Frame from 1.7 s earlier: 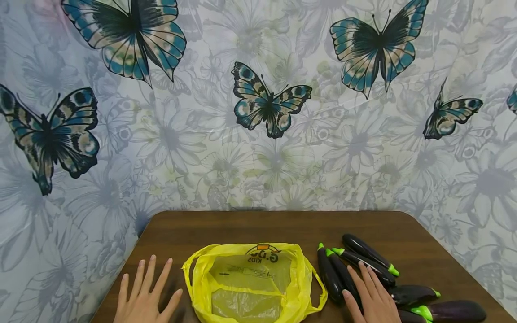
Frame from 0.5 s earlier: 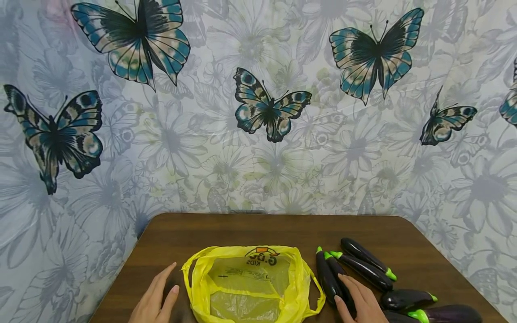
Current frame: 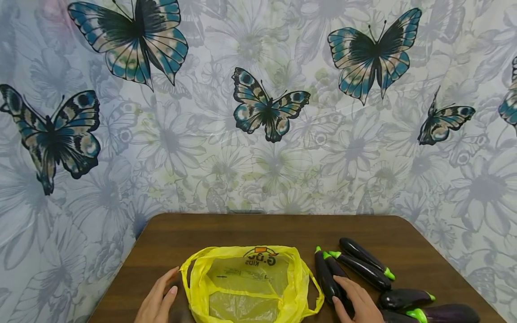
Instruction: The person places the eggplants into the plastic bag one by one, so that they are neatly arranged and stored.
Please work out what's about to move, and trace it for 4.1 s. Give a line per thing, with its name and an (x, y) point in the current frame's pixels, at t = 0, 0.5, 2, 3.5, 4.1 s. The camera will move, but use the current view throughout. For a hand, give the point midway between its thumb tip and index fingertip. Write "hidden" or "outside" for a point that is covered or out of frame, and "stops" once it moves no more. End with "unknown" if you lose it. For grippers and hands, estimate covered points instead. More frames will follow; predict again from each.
left hand: (176, 277) (166, 272) (183, 259) (185, 262) (186, 263)
right hand: (334, 291) (332, 283) (328, 274) (322, 282) (325, 280)

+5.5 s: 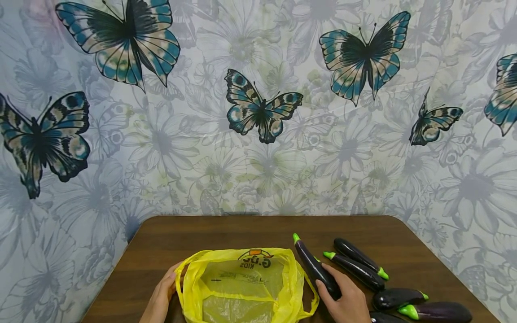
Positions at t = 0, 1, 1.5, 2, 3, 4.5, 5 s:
dark purple eggplant with green stem: (317, 269) (307, 273) (299, 277) (294, 281) (284, 288) (261, 289) (251, 294)
right hand: (321, 275) (312, 282) (304, 288) (299, 290) (289, 296) (266, 298) (256, 303)

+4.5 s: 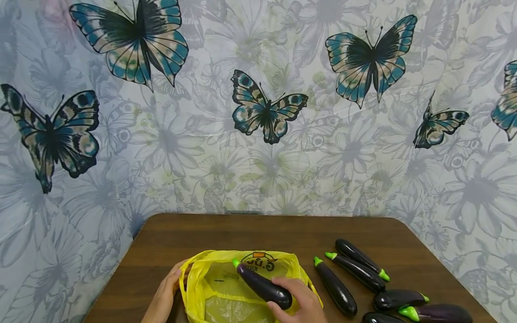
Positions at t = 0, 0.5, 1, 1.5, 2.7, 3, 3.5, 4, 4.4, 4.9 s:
dark purple eggplant with green stem: (264, 286) (254, 291) (246, 291) (240, 293) (231, 297) (230, 297) (222, 299) (212, 303) stops
right hand: (268, 295) (259, 299) (247, 298) (240, 300) (232, 308) (230, 309) (224, 310) outside outside (209, 314)

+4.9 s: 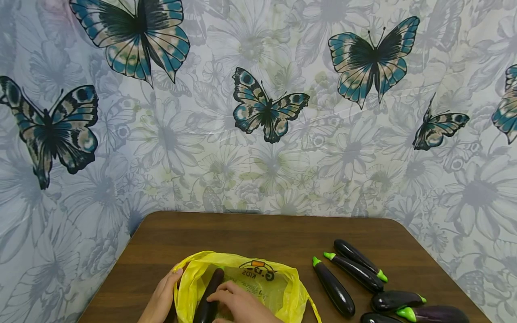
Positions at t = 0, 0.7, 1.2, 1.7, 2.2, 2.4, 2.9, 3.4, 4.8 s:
dark purple eggplant with green stem: (208, 299) (206, 297) (226, 297) stops
right hand: (208, 313) (208, 312) (242, 292) (270, 311) outside (284, 319) (299, 298) (328, 281) (328, 284)

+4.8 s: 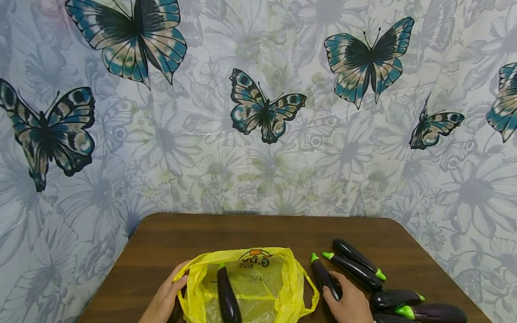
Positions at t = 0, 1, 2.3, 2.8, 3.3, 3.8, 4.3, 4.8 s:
dark purple eggplant with green stem: (329, 282) (323, 272) (287, 285) (278, 285) (266, 284) (255, 286) (244, 289) (234, 295)
right hand: (327, 284) (321, 275) (287, 292) (276, 291) (262, 288) (250, 291) (240, 295) (231, 299)

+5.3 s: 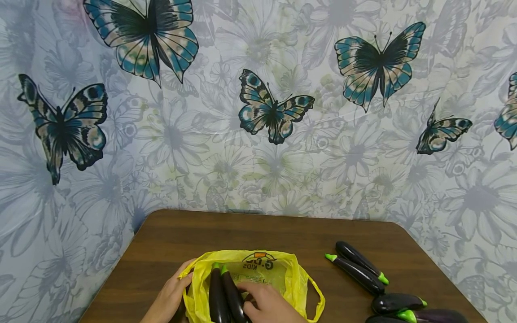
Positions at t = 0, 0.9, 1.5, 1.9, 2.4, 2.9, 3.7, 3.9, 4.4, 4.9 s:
right hand: (235, 301) (234, 306) (253, 298) (275, 291) (302, 290) (327, 286) (354, 296) (361, 299) (361, 300) (354, 301)

